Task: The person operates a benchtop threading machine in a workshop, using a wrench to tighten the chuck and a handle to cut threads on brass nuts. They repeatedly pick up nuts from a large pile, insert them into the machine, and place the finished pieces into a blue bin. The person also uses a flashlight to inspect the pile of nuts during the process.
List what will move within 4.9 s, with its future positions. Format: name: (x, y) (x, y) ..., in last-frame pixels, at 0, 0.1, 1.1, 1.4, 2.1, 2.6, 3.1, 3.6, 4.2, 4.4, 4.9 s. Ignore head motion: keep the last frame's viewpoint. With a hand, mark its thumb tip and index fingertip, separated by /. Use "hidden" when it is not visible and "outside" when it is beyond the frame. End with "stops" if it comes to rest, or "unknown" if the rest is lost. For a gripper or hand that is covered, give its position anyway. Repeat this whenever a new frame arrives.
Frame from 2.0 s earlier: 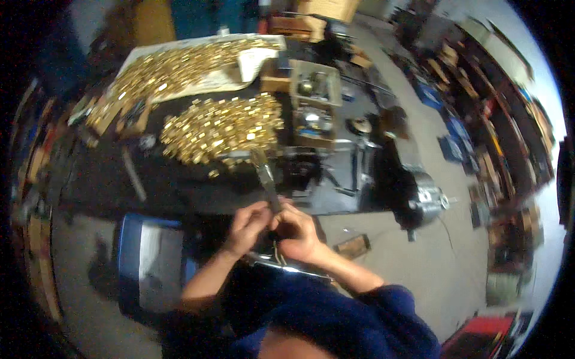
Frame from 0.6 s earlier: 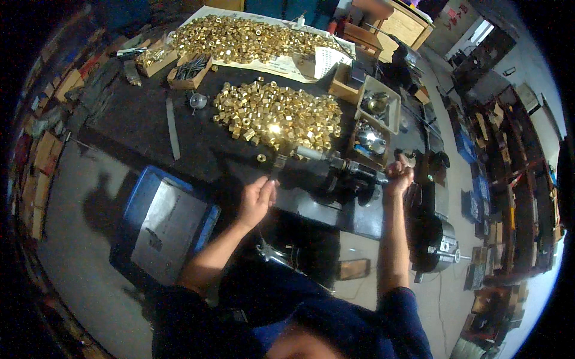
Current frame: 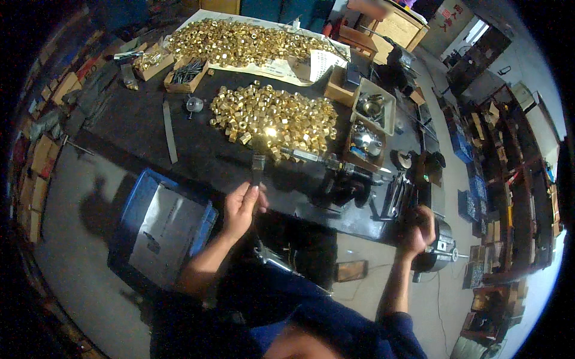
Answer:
threading machine crank handle: (374, 207) (374, 207) (374, 207) (374, 207) (376, 206) (394, 179) (385, 209) (383, 194) (386, 210) (388, 174) (384, 210)
brass hex nut: (259, 160) (259, 160) (259, 160) (259, 160) (279, 147) (284, 149) (288, 149) (288, 148) (282, 148) (265, 147) (171, 227)
left hand: (259, 187)/(268, 192) (264, 192)/(275, 197) (251, 175)/(248, 163) (261, 163)/(254, 156) (279, 143)/(282, 143) (281, 147)/(283, 146) (285, 148)/(287, 145) (284, 146)/(286, 146) (279, 143)/(282, 145) (262, 145)/(265, 146) (173, 226)/(173, 226)
right hand: (408, 223)/(408, 211) (401, 240)/(398, 225) (435, 212)/(427, 203) (429, 210)/(421, 200) (409, 211)/(398, 198) (415, 166)/(404, 157) (394, 204)/(386, 201) (388, 190)/(381, 187) (397, 202)/(388, 204) (396, 168)/(393, 169) (392, 204)/(385, 202)

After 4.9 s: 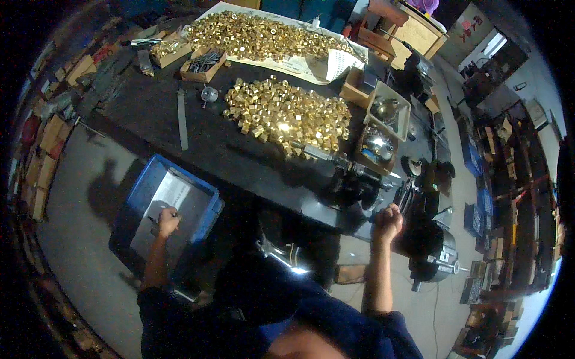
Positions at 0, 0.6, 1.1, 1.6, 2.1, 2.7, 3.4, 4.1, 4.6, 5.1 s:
threading machine crank handle: (389, 214) (388, 212) (387, 214) (403, 202) (386, 195) (419, 202) (412, 216) (391, 213) stops
brass hex nut: (175, 215) (169, 204) stops
brass hex nut: hidden hidden (286, 136) (289, 142) (295, 146) (303, 142) (176, 195) hidden hidden hidden
left hand: (178, 213)/(178, 214) (291, 155)/(285, 152) (281, 136)/(285, 135) (286, 142)/(291, 138) (293, 145)/(297, 140) (301, 143)/(304, 138) (179, 196)/(179, 199) (266, 144)/(265, 130) (260, 154)/(260, 146) (268, 155)/(265, 151)
right hand: (398, 208)/(390, 205) (396, 208)/(389, 206) (397, 209)/(388, 207) (418, 198)/(404, 195) (392, 187)/(389, 185) (427, 193)/(419, 194) (419, 208)/(413, 202) (397, 207)/(392, 204) stops

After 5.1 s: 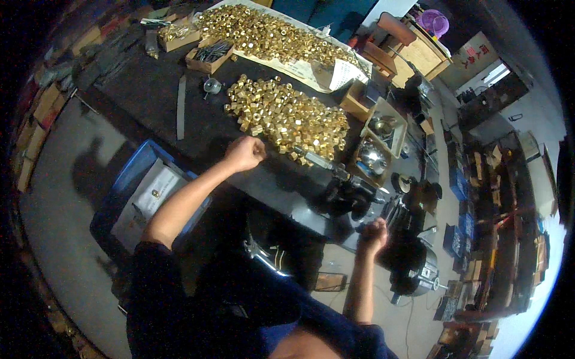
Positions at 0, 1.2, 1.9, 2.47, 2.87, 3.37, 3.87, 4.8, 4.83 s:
threading machine crank handle: (376, 228) (375, 212) (384, 231) (385, 235) (375, 222) (374, 224) (375, 225) (387, 232) (390, 230)
brass hex nut: (259, 151) (298, 149) (294, 147) hidden hidden hidden hidden hidden hidden
brass hex nut: hidden hidden hidden hidden hidden hidden (276, 143) (294, 148) (294, 147)
left hand: (265, 156)/(262, 151) (295, 151)/(300, 147) (293, 149)/(297, 145) (171, 185)/(173, 188) (199, 169)/(197, 163) (278, 144)/(276, 130) (279, 146)/(279, 135) (292, 148)/(297, 143) (292, 148)/(298, 143)
right hand: (384, 222)/(378, 220) (382, 205)/(375, 204) (392, 226)/(383, 224) (394, 228)/(385, 228) (382, 215)/(377, 213) (383, 216)/(374, 215) (383, 218)/(376, 215) (397, 226)/(386, 224) (401, 225)/(390, 223)

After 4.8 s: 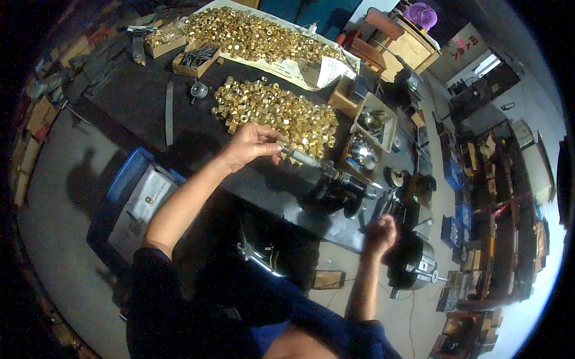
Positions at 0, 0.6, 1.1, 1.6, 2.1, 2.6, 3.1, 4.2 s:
threading machine crank handle: (385, 225) (369, 210) (399, 194) (385, 192) (374, 225) (372, 223) (370, 225) (383, 189)
brass hex nut: (281, 147) (288, 149) (286, 148) (270, 140) hidden hidden hidden hidden
brass hex nut: hidden hidden hidden hidden hidden hidden (250, 142) (287, 148)
left hand: (280, 148)/(285, 143) (284, 148)/(288, 146) (282, 140)/(284, 147) (272, 149)/(271, 140) (160, 211)/(157, 209) (245, 138)/(239, 131) (250, 145)/(252, 140) (287, 149)/(290, 144)
right hand: (395, 220)/(384, 218) (376, 203)/(370, 201) (406, 189)/(398, 190) (387, 185)/(382, 183) (384, 219)/(375, 218) (379, 218)/(372, 216) (377, 218)/(371, 216) (387, 183)/(381, 183)

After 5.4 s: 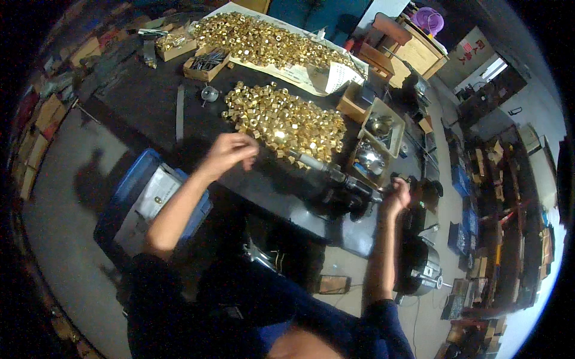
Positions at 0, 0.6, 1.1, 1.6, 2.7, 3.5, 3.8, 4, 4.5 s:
threading machine crank handle: (397, 189) (376, 228) (375, 227) (376, 229) (376, 214) (381, 232) (400, 191) (395, 232) (375, 226)
brass hex nut: (256, 151) (197, 181) (167, 198) stops
brass hex nut: hidden hidden (273, 133) (288, 150) (295, 154) (288, 150) (260, 151) (191, 180) hidden
left hand: (252, 150)/(254, 152) (185, 183)/(182, 178) (273, 139)/(272, 130) (287, 149)/(291, 148) (292, 154)/(296, 149) (286, 149)/(291, 148) (255, 154)/(258, 154) (191, 181)/(192, 184) (189, 167)/(186, 166)
right hand: (402, 185)/(395, 183) (384, 222)/(376, 220) (385, 221)/(375, 219) (385, 223)/(377, 220) (380, 205)/(375, 202) (389, 223)/(380, 224) (405, 186)/(397, 184) (402, 225)/(392, 223) (383, 219)/(375, 217)

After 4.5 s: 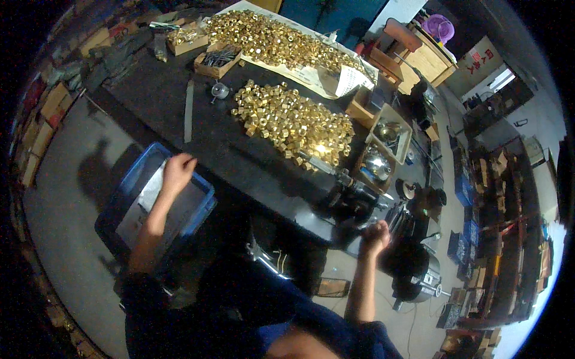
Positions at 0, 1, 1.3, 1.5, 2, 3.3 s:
threading machine crank handle: (378, 231) (378, 231) (379, 232) (383, 236) (385, 203) (355, 226)
brass hex nut: hidden (262, 150) (297, 149) (296, 150) (300, 156) (205, 160)
left hand: (195, 162)/(191, 162) (268, 153)/(265, 152) (296, 151)/(301, 148) (295, 153)/(302, 147) (297, 156)/(303, 148) (205, 158)/(208, 154)
right hand: (386, 224)/(379, 222) (387, 224)/(379, 221) (387, 225)/(379, 222) (393, 229)/(384, 227) (393, 196)/(386, 192) (261, 266)/(265, 259)

